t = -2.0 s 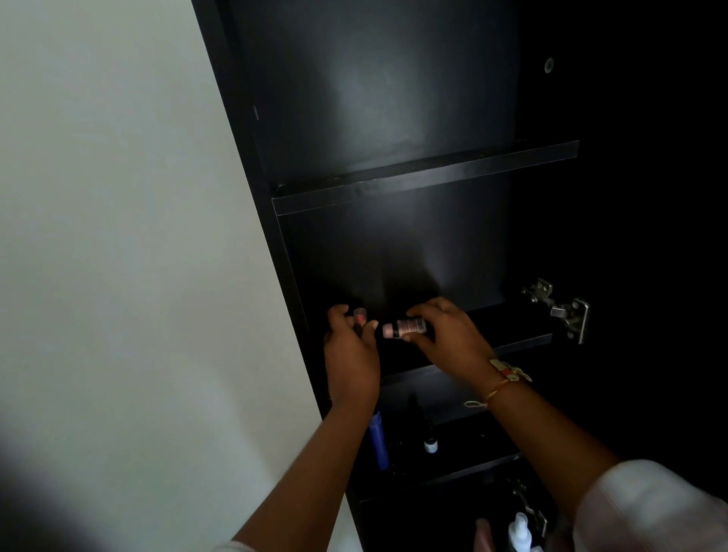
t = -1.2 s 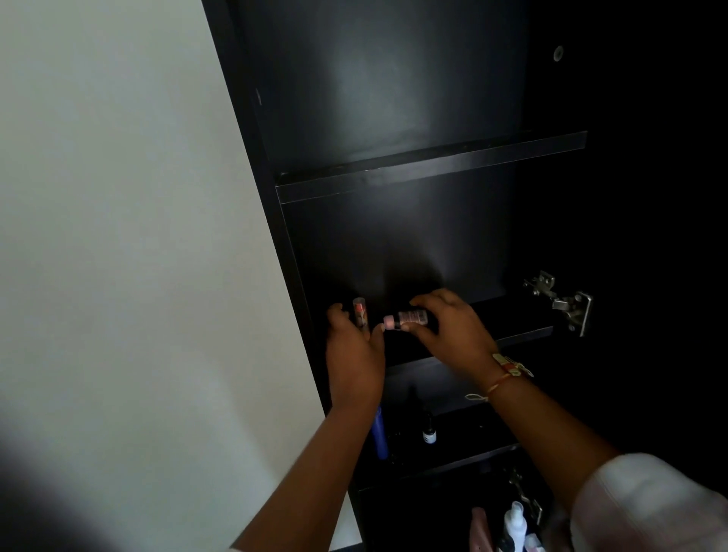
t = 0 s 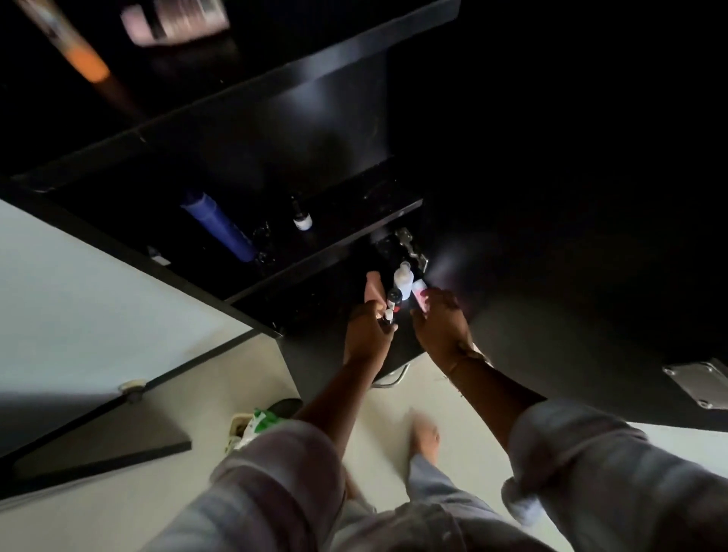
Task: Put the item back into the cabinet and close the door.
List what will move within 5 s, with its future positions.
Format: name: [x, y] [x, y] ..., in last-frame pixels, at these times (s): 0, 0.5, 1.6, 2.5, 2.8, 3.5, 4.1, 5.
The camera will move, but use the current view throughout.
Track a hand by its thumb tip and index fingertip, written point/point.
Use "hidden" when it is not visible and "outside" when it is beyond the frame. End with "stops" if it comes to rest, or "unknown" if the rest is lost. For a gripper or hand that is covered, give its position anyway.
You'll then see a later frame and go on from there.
red and black bottle: [395, 299] [396, 293] [385, 283] hidden hidden hidden hidden hidden
white spray bottle: [404, 280] [402, 277] [412, 273] outside hidden hidden hidden hidden
left hand: [396, 326]/[385, 312] [405, 299]/[393, 289] [398, 286]/[387, 268] unknown
right hand: [414, 309]/[422, 294] [403, 282]/[395, 258] [417, 267]/[417, 255] unknown

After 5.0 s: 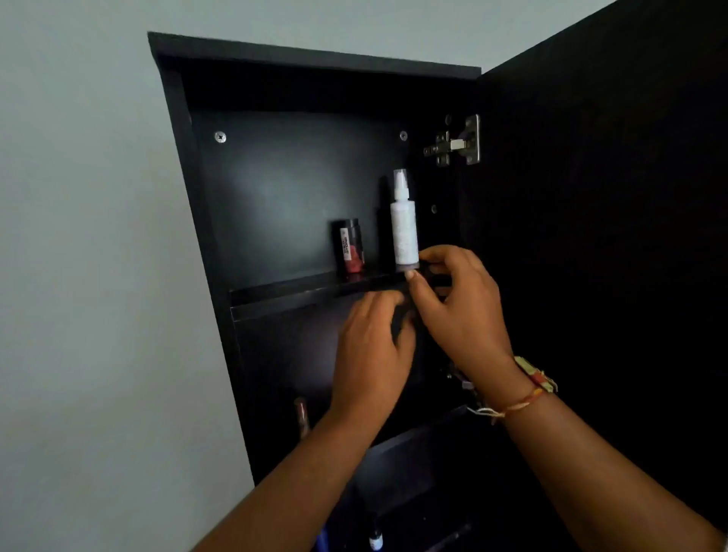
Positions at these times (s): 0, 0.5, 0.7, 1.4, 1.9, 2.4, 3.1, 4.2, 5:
peach cosmetic tube: outside outside outside outside outside outside outside [308, 266] [285, 273]
dark nail polish with white cap: hidden outside outside outside outside outside outside [356, 284] [372, 331]
left hand: [410, 323]/[409, 308] outside outside outside outside outside outside [288, 274]/[297, 264] [350, 340]/[349, 333]
right hand: [413, 276]/[423, 258] outside outside outside outside outside outside [349, 299]/[353, 289] [369, 348]/[373, 337]

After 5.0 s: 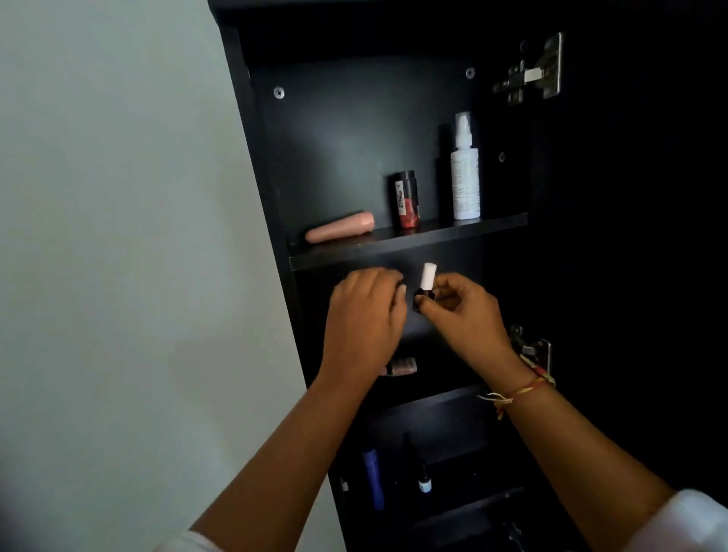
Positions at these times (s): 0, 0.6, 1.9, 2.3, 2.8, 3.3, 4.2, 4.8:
dark nail polish with white cap: [425, 288] [434, 350] stops
pink tube with white cap: outside outside outside outside outside outside [464, 465] [462, 467]
left hand: [399, 293]/[398, 286] [406, 392]/[407, 395] outside outside outside outside [457, 521]/[452, 497] [452, 531]/[443, 505]
right hand: [420, 303]/[425, 293] [430, 361]/[436, 352] outside outside outside outside [478, 468]/[476, 461] [494, 483]/[491, 484]

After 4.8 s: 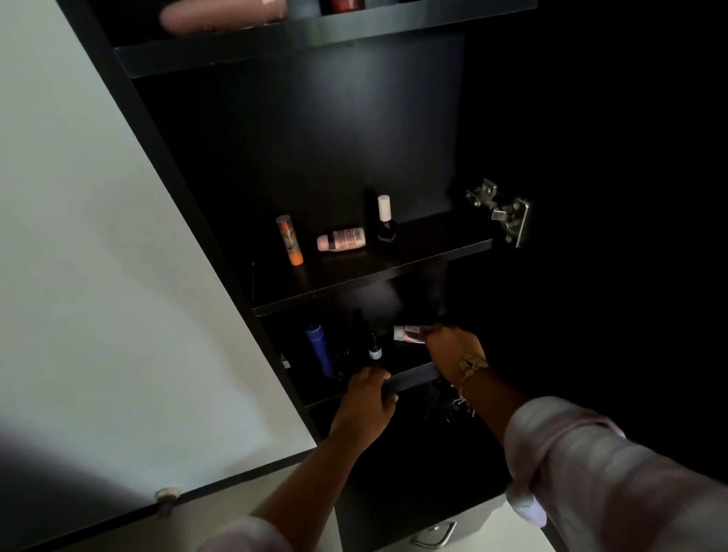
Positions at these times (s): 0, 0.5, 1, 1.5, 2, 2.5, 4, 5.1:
black mirrored cabinet door: [626, 250] [626, 250] [626, 250] [626, 250] [626, 250] [670, 373] [414, 324] [433, 295]
left hand: [397, 391]/[390, 369] [390, 415]/[381, 388] [383, 499]/[370, 451] [366, 544]/[341, 465] [348, 548]/[332, 480] [381, 542]/[365, 493] outside/[334, 530] [304, 492]/[296, 458]
right hand: [442, 348]/[439, 348] [430, 389]/[432, 371] [383, 480]/[400, 441] [359, 509]/[387, 463] [351, 524]/[377, 484] outside [331, 518]/[350, 522] [294, 479]/[320, 422]

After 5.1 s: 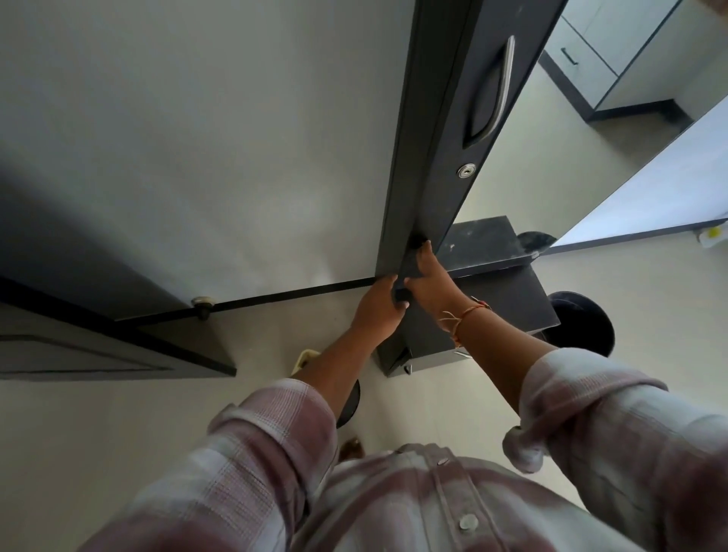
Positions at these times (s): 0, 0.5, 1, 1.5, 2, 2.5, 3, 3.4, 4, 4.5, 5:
black mirrored cabinet door: [574, 125] [473, 201] stops
small pale yellow wipe: hidden hidden [319, 384] [319, 384] [318, 385] [352, 377] [522, 330] [542, 319] [523, 268] [549, 318] [518, 271]
left hand: [407, 300]/[393, 273] [381, 325]/[379, 327] [330, 403]/[322, 398] [332, 391]/[321, 385] [330, 396]/[320, 389] [359, 408]/[349, 379] [501, 352]/[501, 323] [510, 324]/[515, 293] [502, 329]/[509, 294] stops
right hand: [405, 287]/[429, 242] [375, 314]/[377, 311] [337, 398]/[339, 384] [348, 397]/[347, 381] [356, 401]/[355, 384] [380, 395]/[370, 359] [530, 325]/[529, 323] [561, 328]/[547, 307] [534, 265]/[531, 262] [560, 316]/[559, 317] [530, 268]/[524, 267]

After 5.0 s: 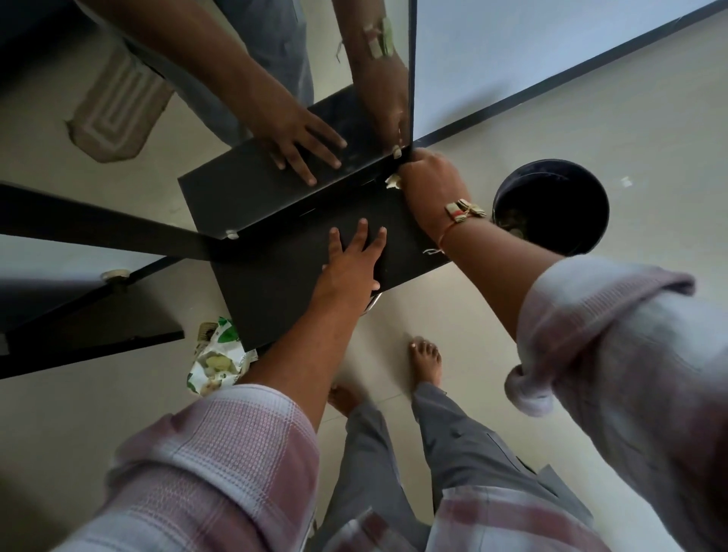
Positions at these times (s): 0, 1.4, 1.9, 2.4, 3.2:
small pale yellow wipe: [394, 181] [378, 262] [333, 341] [330, 351] [660, 310]
left hand: [373, 283]/[379, 226] [317, 311]/[309, 259] [288, 337]/[292, 321] [325, 369]/[326, 356] [669, 302]/[675, 288]
right hand: [400, 177]/[397, 173] [390, 265]/[380, 265] [339, 344]/[331, 340] [324, 358]/[327, 356] [684, 324]/[679, 316]

